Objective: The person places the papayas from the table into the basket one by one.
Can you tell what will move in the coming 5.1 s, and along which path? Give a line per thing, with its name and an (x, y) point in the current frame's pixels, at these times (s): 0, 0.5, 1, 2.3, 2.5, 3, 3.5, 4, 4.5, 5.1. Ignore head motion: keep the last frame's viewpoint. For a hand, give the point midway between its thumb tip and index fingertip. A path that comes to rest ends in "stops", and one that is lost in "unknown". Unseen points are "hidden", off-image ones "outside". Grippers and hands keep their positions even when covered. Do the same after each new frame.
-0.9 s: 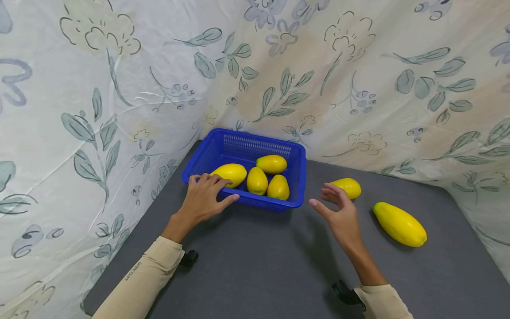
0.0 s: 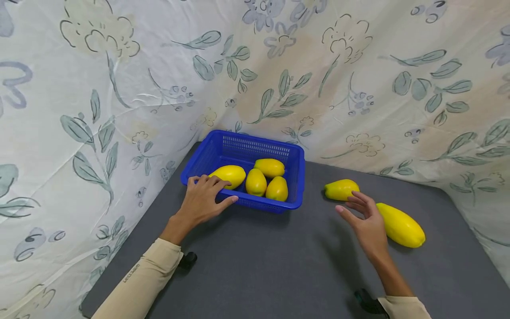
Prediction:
large long yellow papaya: (400, 225) (400, 225) (400, 225) (393, 227) (393, 226) (395, 222) (393, 213) (374, 206) (352, 196) (324, 191)
right hand: (349, 200) (376, 202) (408, 201) (407, 221) (406, 221) (406, 219) (403, 210) (385, 202) (365, 194) (336, 188)

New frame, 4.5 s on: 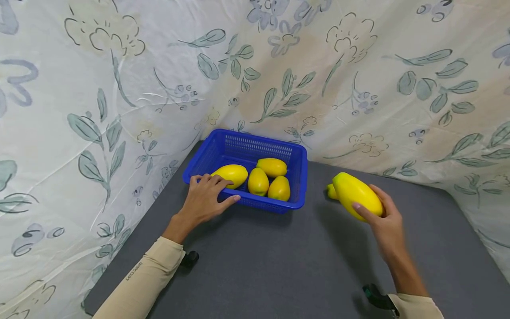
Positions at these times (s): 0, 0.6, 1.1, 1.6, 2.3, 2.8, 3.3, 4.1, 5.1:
large long yellow papaya: (357, 196) (330, 189) (311, 186) (245, 186) stops
small yellow papaya: (332, 191) (332, 191) (332, 191) (332, 191) (332, 191) (332, 191) (332, 191) (343, 191) (344, 189)
right hand: (368, 194) (339, 188) (320, 183) (320, 183) (328, 189) (338, 191) (348, 192) (357, 191) (350, 184)

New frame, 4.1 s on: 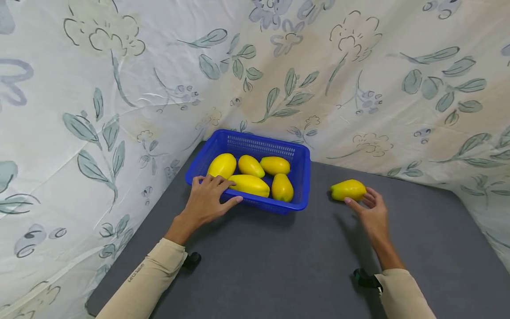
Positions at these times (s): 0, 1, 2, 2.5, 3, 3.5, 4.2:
small yellow papaya: (348, 191) (349, 190) (350, 191) (349, 192) (341, 192) (325, 187) (284, 189)
right hand: (362, 192) (355, 184) (357, 189) (356, 188) (350, 187) (333, 182) (310, 180)

